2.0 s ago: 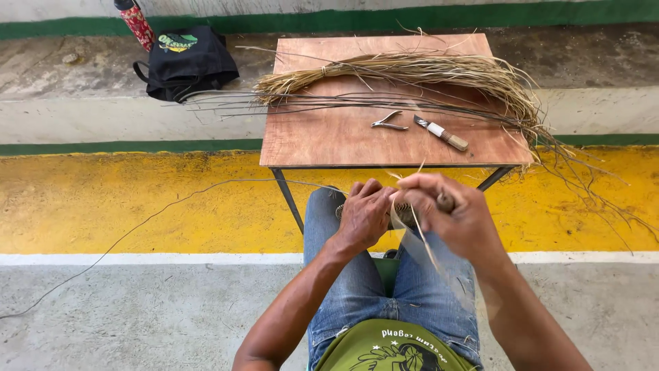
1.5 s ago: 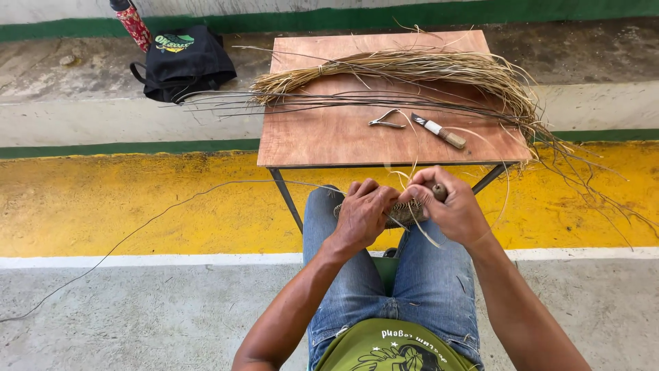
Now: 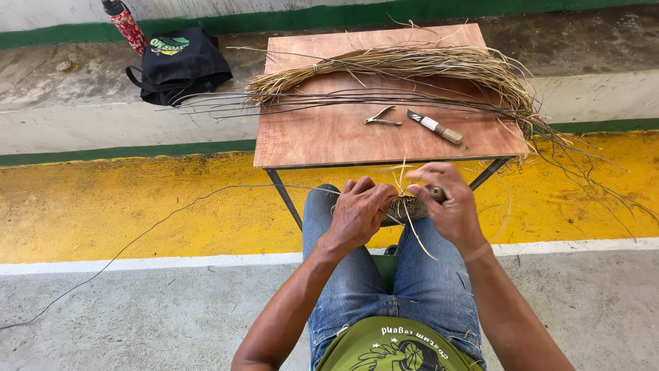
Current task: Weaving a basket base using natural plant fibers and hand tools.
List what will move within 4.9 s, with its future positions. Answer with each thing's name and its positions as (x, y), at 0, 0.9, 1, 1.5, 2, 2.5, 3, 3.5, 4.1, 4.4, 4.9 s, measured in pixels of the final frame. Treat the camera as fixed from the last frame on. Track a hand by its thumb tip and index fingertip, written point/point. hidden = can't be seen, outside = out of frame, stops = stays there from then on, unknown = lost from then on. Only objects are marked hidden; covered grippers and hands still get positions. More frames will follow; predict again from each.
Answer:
wooden-handled awl: (436, 193) (628, 302) (563, 236) (440, 208) (427, 232) (514, 279) (456, 254) (587, 270) (455, 227) (413, 215) (435, 210)
pale weaving fiber strand: (415, 229) (433, 255) (418, 234) (406, 182) (396, 178) (451, 218) (405, 256) (469, 229) (456, 161) (427, 153) (566, 317)
left hand: (386, 207)/(394, 194) (387, 203)/(394, 190) (386, 204)/(393, 192) (387, 206)/(397, 191) (388, 206)/(396, 191) (391, 204)/(396, 189) (385, 204)/(398, 187) (388, 204)/(409, 189) (384, 198)/(396, 186) (380, 198)/(389, 188) (382, 184)/(389, 173)
right hand: (412, 188)/(414, 177) (616, 294)/(583, 243) (553, 229)/(533, 214) (415, 197)/(417, 190) (408, 215)/(412, 204) (465, 248)/(463, 248) (426, 244)/(426, 234) (551, 244)/(543, 238) (443, 206)/(441, 208) (397, 203)/(402, 190) (482, 274)/(489, 266)

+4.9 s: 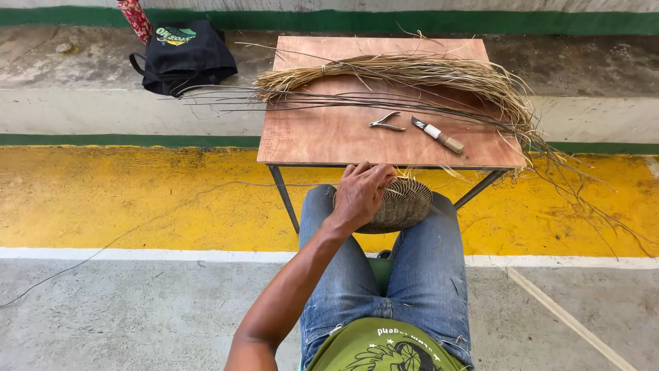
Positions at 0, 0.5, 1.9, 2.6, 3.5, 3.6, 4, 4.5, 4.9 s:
round woven basket base: (391, 205) (386, 211) (404, 209) (402, 206) (404, 205) (405, 203) (400, 203) stops
wooden-handled awl: (436, 211) (464, 205) (449, 202) (451, 200) (451, 186) (452, 177) (454, 182) (452, 208) (450, 230)
pale weaving fiber strand: (561, 314) (426, 189) (416, 244) (445, 171) (439, 143) (441, 131) (440, 146) (458, 218) (435, 165)
long dark fiber strand: (165, 213) hidden (194, 255) (191, 267) (191, 270) (191, 266) (191, 257) stops
left hand: (383, 185)/(391, 175) (407, 205)/(411, 194) (395, 210)/(416, 195) (399, 206)/(412, 194) (401, 199)/(412, 186) (402, 199)/(414, 187) (396, 193)/(423, 172) (395, 188)/(422, 168) (398, 195)/(423, 170)
right hand: (482, 272)/(489, 264) (439, 195)/(426, 176) (429, 191)/(431, 178) (429, 189)/(433, 187) (427, 178)/(428, 175) (427, 172)/(428, 170) (430, 175)/(432, 166) (546, 265)/(543, 253) (434, 214)/(438, 194)

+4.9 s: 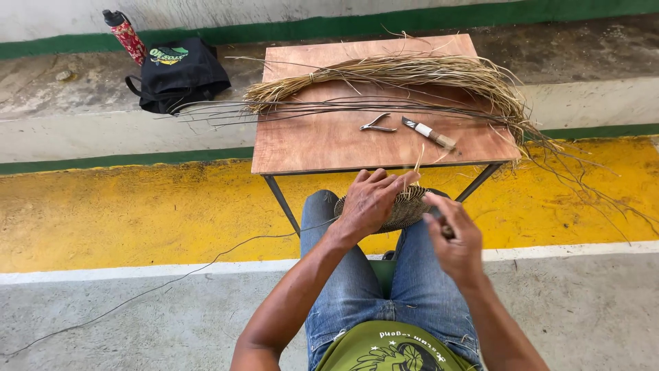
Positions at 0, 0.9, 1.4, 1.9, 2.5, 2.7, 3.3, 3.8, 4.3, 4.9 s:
wooden-handled awl: (446, 230) (576, 250) (421, 219) (432, 211) (435, 197) (437, 192) (440, 175) (436, 183) (442, 185) (452, 241)
pale weaving fiber strand: (427, 165) (460, 219) (442, 161) (455, 155) (411, 216) (497, 269) (449, 160) (466, 165) (412, 182) (410, 198)
left hand: (393, 197)/(415, 171) (398, 196)/(402, 187) (389, 194)/(402, 176) (391, 190)/(400, 177) (387, 185)/(397, 174) (390, 183)/(400, 172) (390, 201)/(402, 185) (386, 202)/(401, 170) (388, 198)/(402, 171) (387, 194)/(400, 172)
right hand: (429, 214)/(432, 194) (540, 213)/(546, 222) (406, 210)/(410, 200) (411, 203)/(414, 195) (429, 248)/(430, 243) (541, 342)/(541, 327) (413, 163)/(410, 156) (410, 179)/(409, 175) (418, 178)/(420, 163) (427, 221)/(423, 214)

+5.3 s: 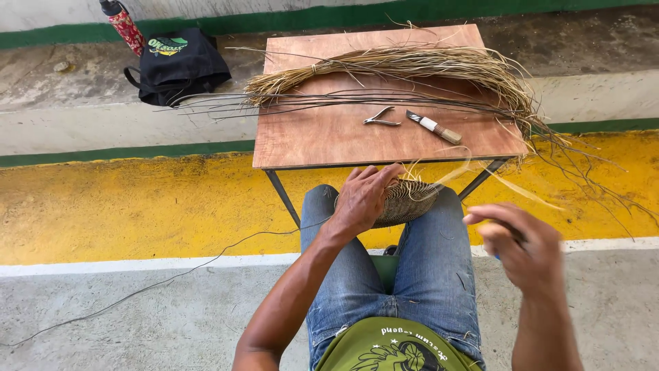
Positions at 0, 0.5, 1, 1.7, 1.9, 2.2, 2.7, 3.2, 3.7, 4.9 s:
wooden-handled awl: (512, 235) (441, 203) (443, 201) (437, 207) (434, 211) (435, 209) (441, 208) (433, 211) stops
pale weaving fiber strand: (468, 165) (468, 195) (463, 205) (449, 219) stops
long dark fiber strand: (187, 271) (194, 268) (144, 290) (210, 200) (223, 214) (230, 212) (214, 256) (208, 300) (208, 238) (187, 275)
left hand: (383, 189)/(402, 167) (387, 198)/(403, 172) (371, 178)/(368, 179) (377, 194)/(381, 187) (387, 198)/(391, 190) (386, 196)/(389, 189) (392, 204)/(387, 195) (393, 207)/(392, 201) (393, 207)/(402, 193) (377, 205)/(389, 192)
right hand: (477, 227)/(471, 219) (423, 195)/(425, 183) (420, 196)/(423, 188) (414, 202)/(417, 193) (410, 205)/(412, 197) (410, 204)/(412, 196) (414, 202)/(415, 193) (408, 203)/(409, 205) (411, 200)/(410, 208) (414, 203)/(416, 193)

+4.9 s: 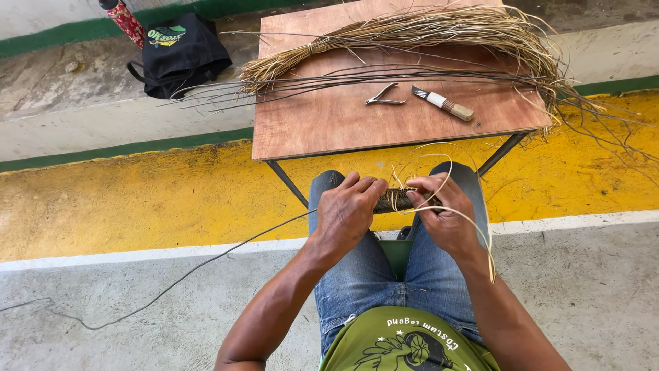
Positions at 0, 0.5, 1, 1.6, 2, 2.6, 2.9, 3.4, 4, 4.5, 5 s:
wooden-handled awl: (432, 203) (420, 199) (416, 210) (435, 204) (429, 199) (429, 200) (429, 201) (429, 199) (420, 194) (418, 164) (411, 213)
pale weaving fiber strand: (448, 209) (449, 203) (446, 188) (449, 195) (448, 197) (448, 198) (448, 200) (447, 197) (443, 199) (447, 169) (440, 192)
long dark fiber strand: (180, 279) (175, 264) (180, 270) (178, 271) (178, 252) (179, 266) (177, 258) (178, 282) (170, 250) (163, 243) (167, 253)
left hand: (372, 198)/(383, 183) (382, 194)/(387, 182) (385, 190)/(386, 178) (380, 195)/(387, 183) (376, 196)/(386, 182) (377, 194)/(386, 183) (376, 195)/(386, 183) (382, 191)/(386, 182) (391, 194)/(390, 186) (386, 191)/(397, 177) (387, 189)/(397, 174)
right hand: (409, 194)/(410, 184) (396, 190)/(399, 180) (403, 202)/(402, 188) (410, 192)/(414, 183) (409, 191)/(410, 180) (408, 190)/(410, 181) (407, 190)/(409, 181) (407, 190)/(409, 180) (399, 184)/(405, 176) (393, 169)/(394, 167) (392, 195)/(391, 187)

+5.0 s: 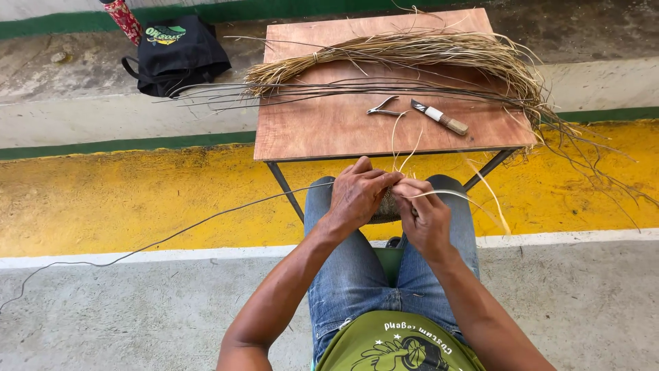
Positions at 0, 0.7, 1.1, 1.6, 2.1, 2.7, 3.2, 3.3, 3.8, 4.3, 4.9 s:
round woven basket base: (387, 203) (387, 201) (391, 198) (397, 199) (397, 200) (395, 200) (396, 201) (396, 201) (400, 196) (400, 193) (391, 194)
wooden-handled awl: (414, 210) (417, 202) (446, 209) (485, 201) (430, 192) (426, 182) (434, 195) (442, 198) (440, 187) (436, 159) (422, 188)
pale weaving fiber strand: (443, 192) (407, 161) (427, 171) (427, 200) (452, 169) (445, 166) (466, 171) (436, 207) (480, 151) (439, 109) (406, 127)
left hand: (389, 188)/(400, 174) (392, 185)/(400, 172) (390, 185)/(401, 171) (388, 186)/(396, 175) (386, 195)/(396, 181) (387, 193)/(396, 180) (393, 189)/(402, 180) (400, 194)/(408, 185) (401, 187)/(409, 176) (387, 188)/(415, 166) (394, 173)/(413, 156)
right hand: (396, 192)/(396, 184) (394, 191)/(403, 182) (419, 191)/(422, 186) (454, 185)/(455, 179) (408, 188)/(410, 177) (405, 183)/(402, 178) (415, 189)/(417, 179) (419, 192)/(421, 180) (422, 177)/(422, 171) (413, 159)/(413, 156) (405, 171)/(410, 164)

